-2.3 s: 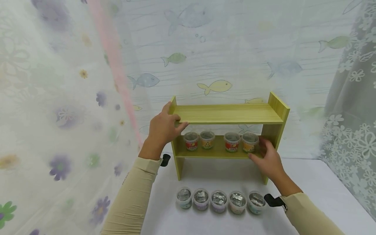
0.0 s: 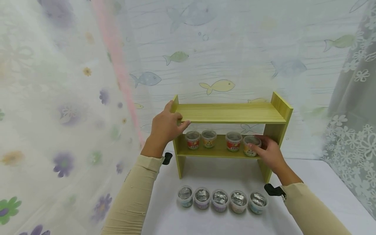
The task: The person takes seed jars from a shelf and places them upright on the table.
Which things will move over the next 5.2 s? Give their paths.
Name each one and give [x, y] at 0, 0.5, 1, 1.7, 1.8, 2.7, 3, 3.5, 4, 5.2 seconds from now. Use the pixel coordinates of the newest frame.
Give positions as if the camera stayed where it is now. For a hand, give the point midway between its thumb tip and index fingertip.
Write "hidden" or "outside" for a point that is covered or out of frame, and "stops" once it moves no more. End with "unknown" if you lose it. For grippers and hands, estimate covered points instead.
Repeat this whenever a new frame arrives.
yellow-label seed jar: [251, 146] [252, 147] [250, 150] [242, 158] [240, 160] [209, 183] [201, 192] [189, 206] [185, 213] [185, 213]
right hand: [250, 140] [250, 141] [249, 145] [240, 155] [237, 157] [206, 181] [198, 189] [185, 206] [181, 213] [180, 211]

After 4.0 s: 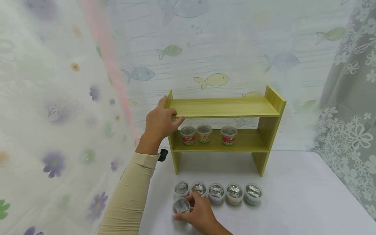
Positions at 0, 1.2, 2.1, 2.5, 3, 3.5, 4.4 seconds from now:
right hand: [178, 208] [176, 206] [178, 210] [188, 196] [204, 168] [222, 150] [231, 135]

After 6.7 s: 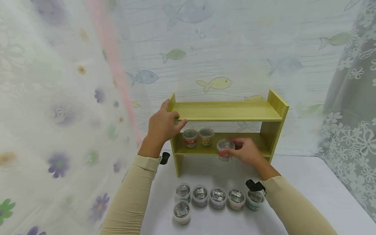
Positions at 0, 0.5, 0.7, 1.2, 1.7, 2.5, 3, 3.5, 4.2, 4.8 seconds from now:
red-label seed jar: [225, 149] [221, 159] [218, 164] [213, 175] [210, 186] [203, 202] [202, 208] [200, 216] [201, 211] [201, 210]
right hand: [222, 146] [218, 156] [215, 161] [210, 172] [206, 185] [199, 201] [197, 207] [196, 215] [197, 211] [197, 210]

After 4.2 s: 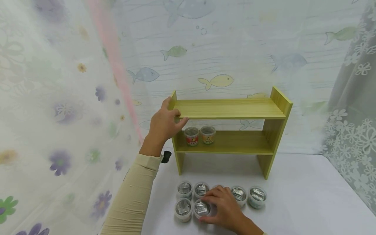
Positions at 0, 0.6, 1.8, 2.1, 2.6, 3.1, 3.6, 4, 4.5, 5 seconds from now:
right hand: [199, 209] [198, 208] [202, 173] [207, 158] [210, 146] [210, 130] [208, 129] [208, 130] [206, 131] [205, 132]

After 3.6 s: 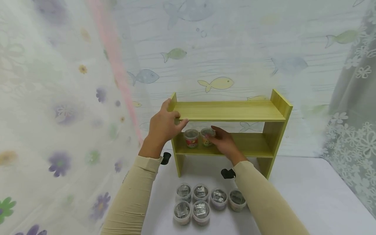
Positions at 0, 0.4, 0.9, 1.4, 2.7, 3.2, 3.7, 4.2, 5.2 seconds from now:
yellow-label seed jar: [207, 136] [208, 137] [209, 138] [209, 139] [211, 147] [213, 152] [214, 162] [218, 173] [223, 196]
right hand: [207, 131] [208, 132] [206, 132] [205, 133] [206, 143] [208, 148] [209, 159] [214, 170] [220, 193]

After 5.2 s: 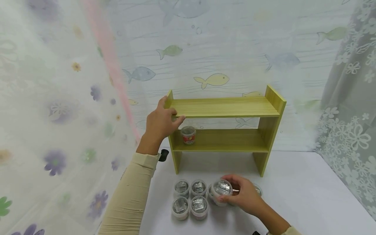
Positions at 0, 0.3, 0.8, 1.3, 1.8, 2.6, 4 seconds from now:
yellow-label seed jar: [222, 191] [222, 199] [219, 207] [219, 211] [219, 210] stops
right hand: [218, 189] [218, 197] [215, 206] [216, 211] [216, 210] stops

